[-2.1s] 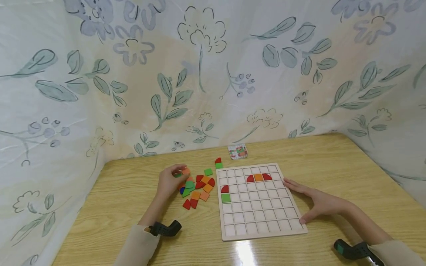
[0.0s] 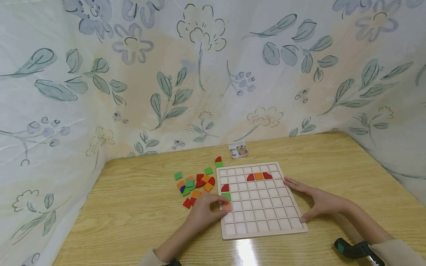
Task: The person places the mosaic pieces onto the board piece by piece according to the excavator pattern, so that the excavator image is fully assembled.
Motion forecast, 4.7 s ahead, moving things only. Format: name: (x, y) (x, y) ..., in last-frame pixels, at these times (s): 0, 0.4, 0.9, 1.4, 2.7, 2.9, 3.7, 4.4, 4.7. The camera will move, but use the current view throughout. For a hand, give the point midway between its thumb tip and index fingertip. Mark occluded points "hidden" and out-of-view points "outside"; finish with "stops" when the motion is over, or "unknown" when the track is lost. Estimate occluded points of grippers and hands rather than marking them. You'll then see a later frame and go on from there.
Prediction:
red quarter-circle tile: (187, 203) (187, 203) (187, 203) (187, 203) (185, 205) (185, 205) (189, 208) (223, 213) (228, 216)
left hand: (231, 208) (231, 209) (231, 209) (204, 199) (188, 204) (185, 206) (194, 207) (230, 214) (235, 217)

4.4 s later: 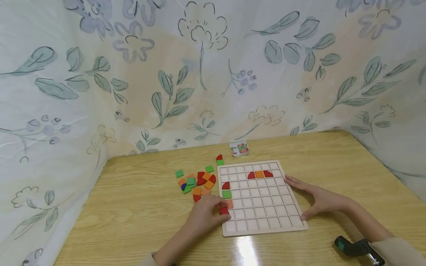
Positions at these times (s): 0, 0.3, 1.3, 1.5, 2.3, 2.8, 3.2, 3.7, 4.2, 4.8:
red quarter-circle tile: (196, 198) (196, 198) (196, 198) (196, 198) (197, 197) (202, 203) (203, 203) (203, 202) (202, 213) (206, 211)
left hand: (231, 212) (235, 215) (235, 213) (235, 215) (204, 198) (208, 201) (208, 202) (210, 202) (218, 210) (214, 210)

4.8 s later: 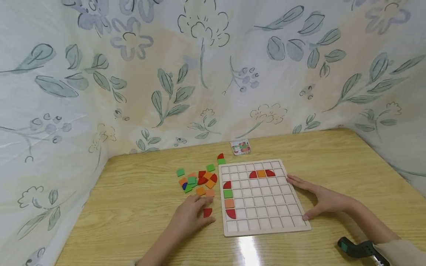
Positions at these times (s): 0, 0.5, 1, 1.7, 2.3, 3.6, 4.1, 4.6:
red quarter-circle tile: (208, 212) (212, 220) (205, 233) (206, 211) (221, 206) (240, 212) stops
left hand: (215, 211) (220, 210) (217, 231) (210, 210) (225, 209) (244, 214) (216, 193) (193, 181)

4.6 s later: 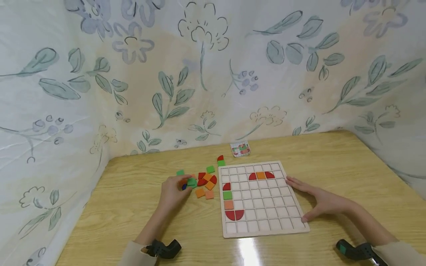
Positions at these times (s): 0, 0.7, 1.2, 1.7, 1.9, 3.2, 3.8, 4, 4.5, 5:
teal green square tile: (192, 182) (192, 182) (206, 183) (232, 185) (234, 185) stops
left hand: (193, 183) (194, 182) (209, 184) (234, 186) (237, 187) (207, 179) (195, 184) (205, 189) (215, 195) (214, 195)

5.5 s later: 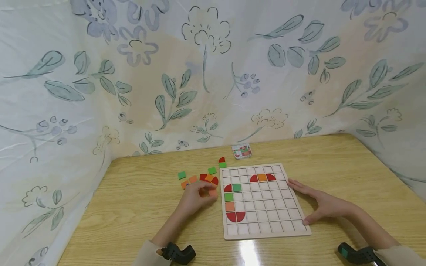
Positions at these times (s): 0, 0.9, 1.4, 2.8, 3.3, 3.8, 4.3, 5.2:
salmon square tile: (213, 193) (244, 188) stops
teal green square tile: (182, 175) (182, 175) (182, 175) (182, 175) (183, 176) (182, 176) (183, 174) (236, 181)
left hand: (218, 194) (249, 189) (253, 189) (218, 178) (184, 176) (183, 176) (185, 175) (239, 183)

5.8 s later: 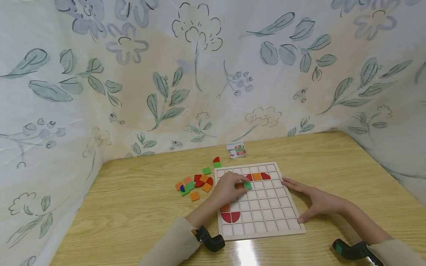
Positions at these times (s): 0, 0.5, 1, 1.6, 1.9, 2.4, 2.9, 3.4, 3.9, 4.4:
bright green square tile: (185, 192) (185, 192) (185, 192) (185, 192) (185, 192) (185, 192) (186, 190) (213, 191) (245, 191) (252, 194)
left hand: (251, 187) (253, 189) (249, 187) (198, 190) (188, 193) (187, 192) (188, 191) (217, 192) (249, 193) (256, 197)

